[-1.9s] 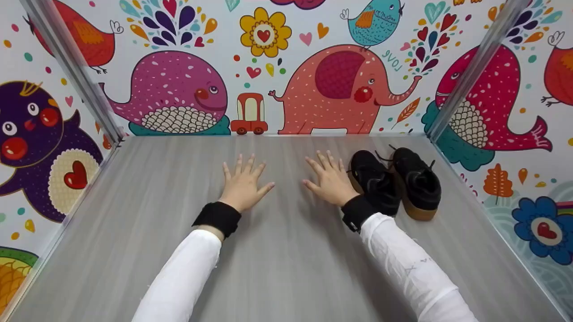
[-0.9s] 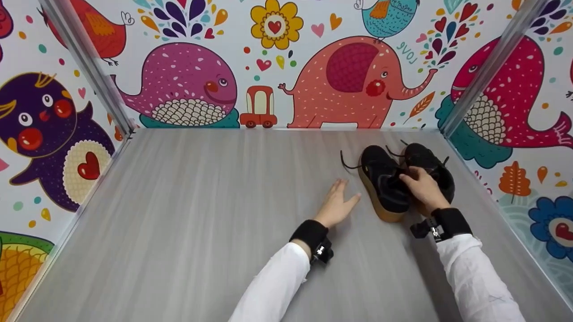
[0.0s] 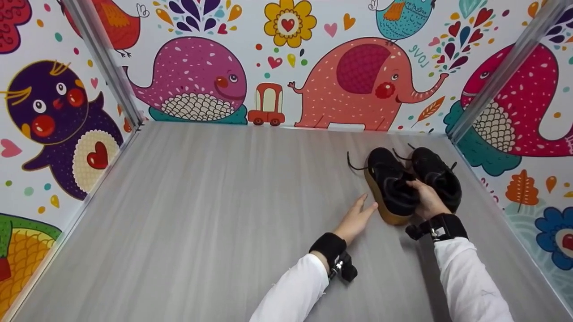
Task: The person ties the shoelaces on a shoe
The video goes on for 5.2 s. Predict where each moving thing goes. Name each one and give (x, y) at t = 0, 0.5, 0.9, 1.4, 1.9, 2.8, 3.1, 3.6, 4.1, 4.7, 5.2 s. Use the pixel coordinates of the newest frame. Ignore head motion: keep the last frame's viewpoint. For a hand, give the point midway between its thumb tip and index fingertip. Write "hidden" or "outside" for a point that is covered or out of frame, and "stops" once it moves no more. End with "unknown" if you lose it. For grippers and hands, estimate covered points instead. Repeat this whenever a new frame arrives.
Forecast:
black sneaker with gum sole: (391, 185) (391, 185) (384, 185) (374, 185) (360, 186) (330, 190) (318, 191) (303, 201) (308, 213) (309, 222) (310, 221)
black shoelace: (385, 169) (385, 169) (381, 168) (372, 168) (362, 170) (333, 174) (321, 174) (306, 183) (312, 192) (311, 199) (311, 199)
left hand: (371, 202) (370, 200) (372, 198) (365, 192) (353, 194) (321, 200) unknown
right hand: (406, 184) (407, 181) (400, 183) (389, 185) (378, 187) (343, 191) (332, 189) (317, 197) (323, 209) (324, 217) (324, 216)

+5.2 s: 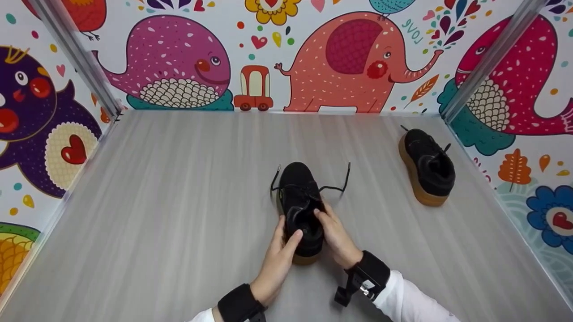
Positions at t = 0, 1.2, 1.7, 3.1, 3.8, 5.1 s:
black shoelace: (301, 191) (308, 183) (305, 178) (311, 186) (312, 174) (304, 171)
left hand: (290, 224) (299, 186) (297, 171) (325, 168) (312, 173) (292, 156)
right hand: (316, 205) (316, 181) (311, 177) (305, 187) (302, 183) (307, 178)

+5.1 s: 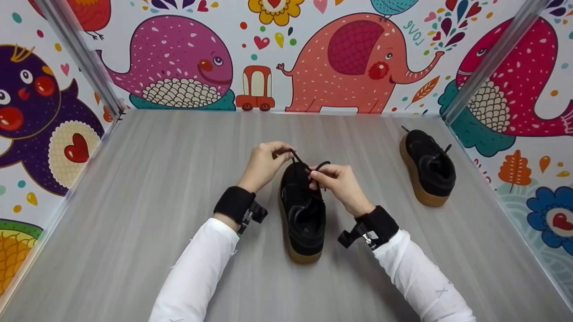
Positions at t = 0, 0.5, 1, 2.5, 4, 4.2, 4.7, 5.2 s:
black shoelace: (306, 170) (306, 172) (310, 178) (311, 185) (307, 186) (305, 187) (301, 189) (300, 192)
left hand: (294, 156) (299, 164) (305, 183) (312, 206) (297, 191) (290, 191) (269, 195) (247, 201)
right hand: (309, 177) (310, 177) (312, 178) (312, 185) (313, 182) (313, 182) (317, 182) (321, 184)

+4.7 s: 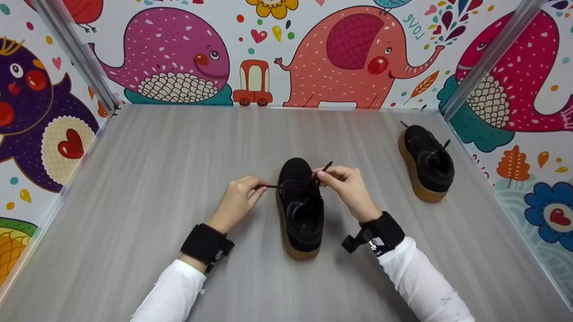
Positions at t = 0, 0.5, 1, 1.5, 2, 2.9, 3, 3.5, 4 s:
left hand: (267, 191) (245, 198) (229, 204) (218, 211) (210, 214) (229, 223) (230, 223) (259, 207) (286, 200)
right hand: (315, 178) (319, 181) (326, 186) (329, 191) (334, 197) (327, 197) (327, 197) (327, 193) (323, 188)

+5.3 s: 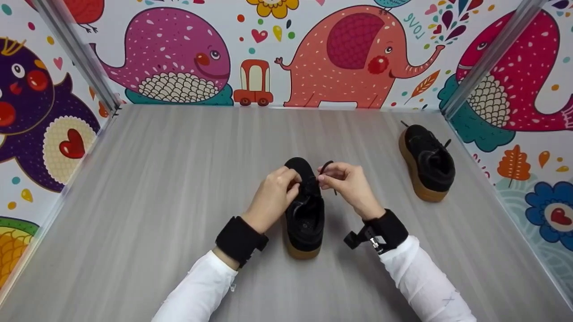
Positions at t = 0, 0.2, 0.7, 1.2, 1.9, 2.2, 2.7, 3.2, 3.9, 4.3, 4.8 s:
black shoelace: (308, 183) (309, 181) (313, 178) (312, 169) (309, 175) (307, 176) (306, 178) (305, 178) (302, 180) (295, 180) (294, 182)
left hand: (298, 188) (303, 187) (313, 187) (316, 185) (310, 181) (310, 181) (308, 183) (307, 183) (294, 178) (273, 179) (260, 190)
right hand: (318, 179) (315, 178) (310, 175) (309, 175) (308, 176) (309, 174) (310, 181) (305, 189) stops

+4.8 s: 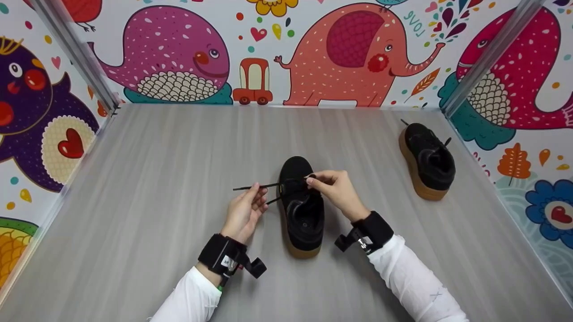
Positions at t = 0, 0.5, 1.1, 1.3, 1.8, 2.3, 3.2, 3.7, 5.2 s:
black shoelace: (295, 182) (295, 182) (297, 181) (300, 180) (303, 181) (305, 181) (307, 181) (305, 180) (311, 181)
left hand: (260, 190) (262, 196) (286, 183) (292, 182) (300, 184) (304, 181) (306, 178) (302, 174) (311, 184)

